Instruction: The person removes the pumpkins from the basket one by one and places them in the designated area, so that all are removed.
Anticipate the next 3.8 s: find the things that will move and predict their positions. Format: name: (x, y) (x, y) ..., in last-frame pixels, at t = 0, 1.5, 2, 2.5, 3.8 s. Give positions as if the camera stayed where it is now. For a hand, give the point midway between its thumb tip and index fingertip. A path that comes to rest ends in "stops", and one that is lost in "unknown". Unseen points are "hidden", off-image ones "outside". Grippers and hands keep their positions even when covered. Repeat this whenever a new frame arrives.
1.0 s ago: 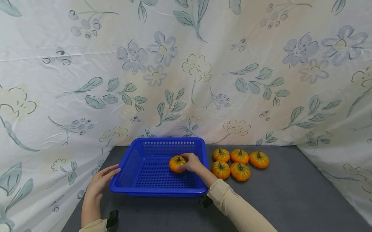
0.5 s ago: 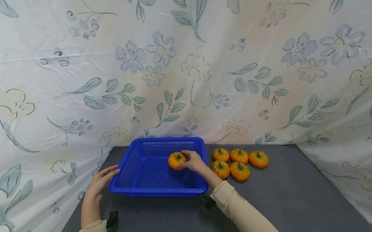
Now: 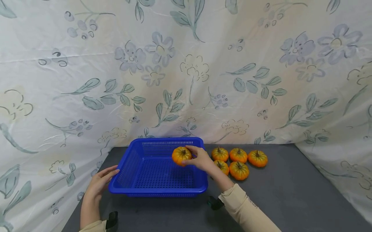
small orange pumpkin: (181, 156) (228, 154) (245, 158) (256, 163) (262, 174)
right hand: (185, 154) (233, 152) (250, 156) (262, 162) (267, 172)

